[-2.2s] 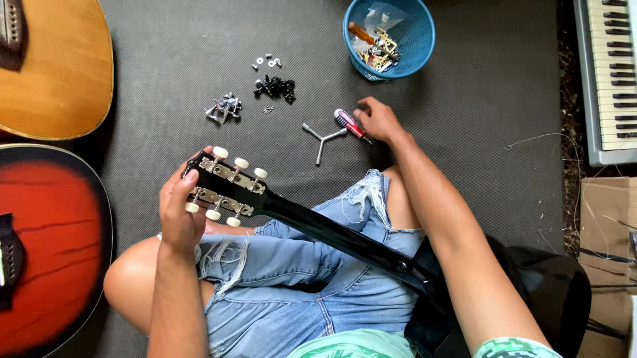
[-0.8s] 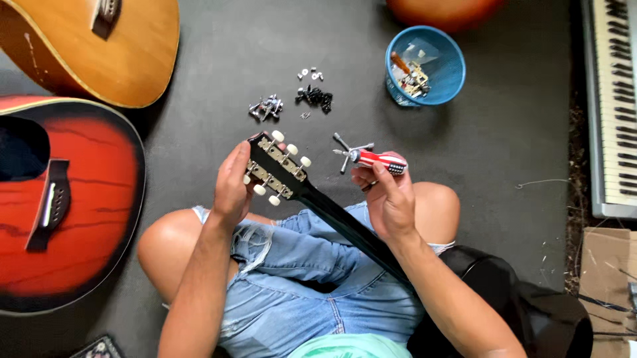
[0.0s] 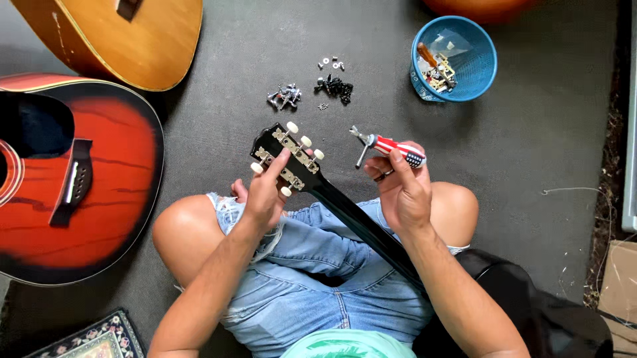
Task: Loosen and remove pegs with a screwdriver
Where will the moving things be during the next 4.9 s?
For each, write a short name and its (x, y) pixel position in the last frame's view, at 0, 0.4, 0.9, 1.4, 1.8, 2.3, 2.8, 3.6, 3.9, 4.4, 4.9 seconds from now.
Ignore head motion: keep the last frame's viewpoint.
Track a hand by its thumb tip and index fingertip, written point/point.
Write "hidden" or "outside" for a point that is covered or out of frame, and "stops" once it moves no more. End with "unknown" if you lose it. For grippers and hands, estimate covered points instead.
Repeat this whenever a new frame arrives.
black acoustic guitar: (378, 239) (379, 238) (376, 234) (372, 231) (371, 233) (371, 233) (370, 233) (369, 232) stops
American flag pattern screwdriver: (394, 149) (395, 149) (405, 142) (372, 155) (360, 164) (353, 168) (352, 167) (341, 174) (336, 174) (332, 167) (333, 168)
left hand: (296, 141)/(300, 147) (293, 160)/(302, 147) (309, 157)/(307, 147) (310, 156)/(306, 159) (314, 169)/(302, 156) (314, 171)/(302, 156) (314, 169)/(303, 154) (314, 170)/(303, 155) stops
right hand: (396, 153)/(402, 144) (399, 154)/(411, 138) (419, 143)/(424, 129) (373, 154)/(385, 141) (353, 165)/(369, 151) (346, 171)/(360, 155) (346, 171)/(359, 153) (333, 182)/(343, 159) (332, 183)/(339, 162) (331, 179)/(337, 153) (333, 176)/(330, 149)

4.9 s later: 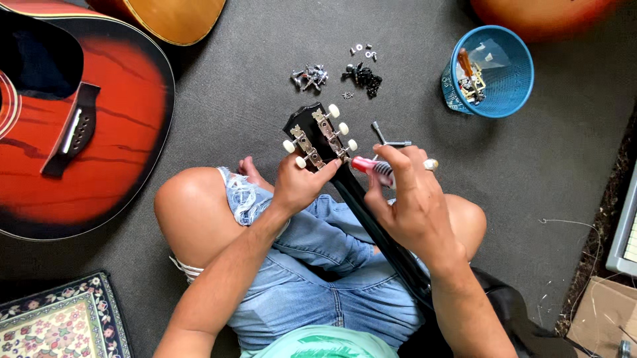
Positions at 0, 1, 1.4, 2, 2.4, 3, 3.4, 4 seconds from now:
right hand: (370, 176)/(375, 147) (368, 177)/(383, 146) (376, 171)/(390, 145) (375, 174)/(394, 147) (375, 170)/(391, 147) (366, 174)/(392, 144) (377, 171)/(395, 145) (379, 172)/(394, 151)

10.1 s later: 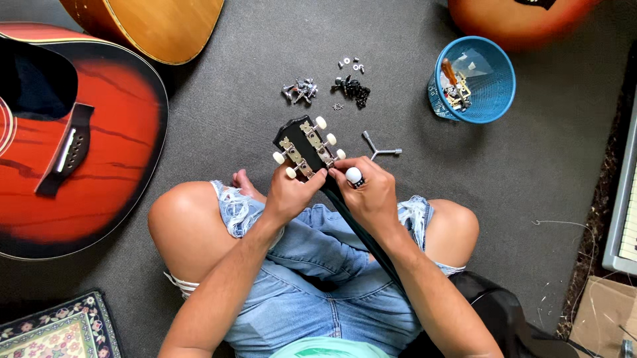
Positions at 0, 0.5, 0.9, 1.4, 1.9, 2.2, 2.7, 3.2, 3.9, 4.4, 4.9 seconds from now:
American flag pattern screwdriver: (355, 178) (363, 177) (397, 150) (362, 130) (365, 134) (374, 137) (382, 150) (355, 167) (354, 170) (354, 169) (358, 180)
Y-shaped metal socket wrench: (376, 151) (376, 151) (376, 151) (376, 151) (376, 151) (381, 158) (396, 150) stops
small tuner gear with screw: (332, 166) (334, 168) (372, 146) (355, 134) stops
left hand: (329, 170)/(319, 159) (329, 170)/(321, 159) (326, 170)/(314, 167) (320, 172)/(308, 181) (324, 172)/(314, 172) stops
right hand: (333, 170)/(335, 166) (339, 169)/(341, 165) (375, 151)/(377, 142) (356, 135)/(356, 133) (357, 142)/(354, 132) (371, 143)/(369, 131) (359, 154)/(360, 142) (331, 169)/(336, 162) (333, 171)/(332, 167) stops

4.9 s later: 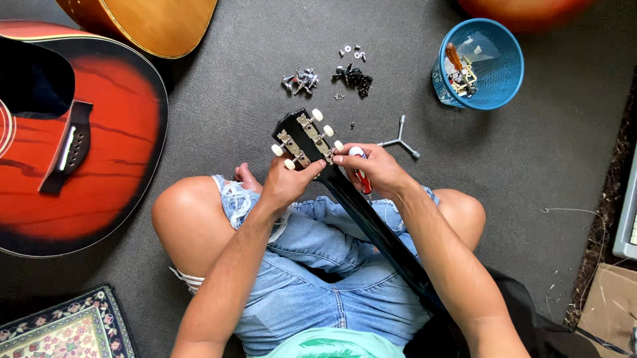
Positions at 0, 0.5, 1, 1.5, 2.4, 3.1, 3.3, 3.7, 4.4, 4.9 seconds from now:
American flag pattern screwdriver: (360, 171) (364, 173) (387, 153) (391, 146) (363, 127) (399, 140) (400, 165) (386, 161) (374, 159) (371, 158)
metal tuning peg post: hidden (339, 154) (361, 133) (367, 139) (350, 128) stops
left hand: (327, 160)/(317, 162) (331, 160)/(325, 152) (332, 158)/(320, 160) (329, 161)/(315, 166) (327, 158)/(316, 161) (329, 161)/(318, 158) (330, 162)/(319, 157) (329, 160)/(322, 155) (327, 148)/(317, 150) (327, 146)/(314, 152)
right hand: (337, 161)/(334, 157) (343, 162)/(335, 155) (358, 141)/(364, 134) (367, 142)/(372, 134) (351, 131)/(353, 127) (385, 126)/(391, 113) (413, 132)/(412, 120) (399, 143)/(399, 129) (378, 159)/(384, 146) (372, 160)/(378, 149)

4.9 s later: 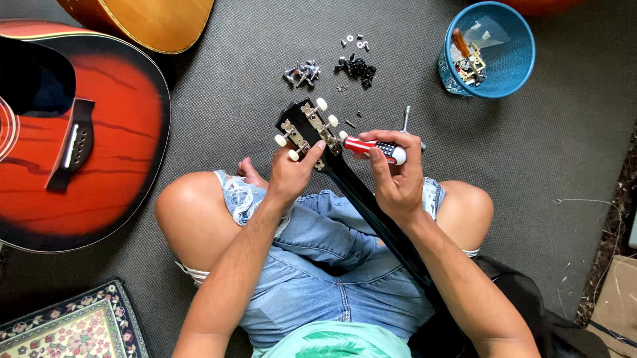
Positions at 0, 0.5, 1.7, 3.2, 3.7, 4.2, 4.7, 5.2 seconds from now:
American flag pattern screwdriver: (372, 149) (368, 147) (351, 153) (334, 143) (346, 139) (339, 145) (343, 141) (343, 135)
right hand: (373, 151)/(380, 139) (375, 150)/(380, 138) (346, 160)/(356, 144) (328, 144)/(340, 142) (336, 146)/(348, 125) (323, 151)/(339, 127) (339, 143)/(345, 120) (339, 143)/(344, 109)

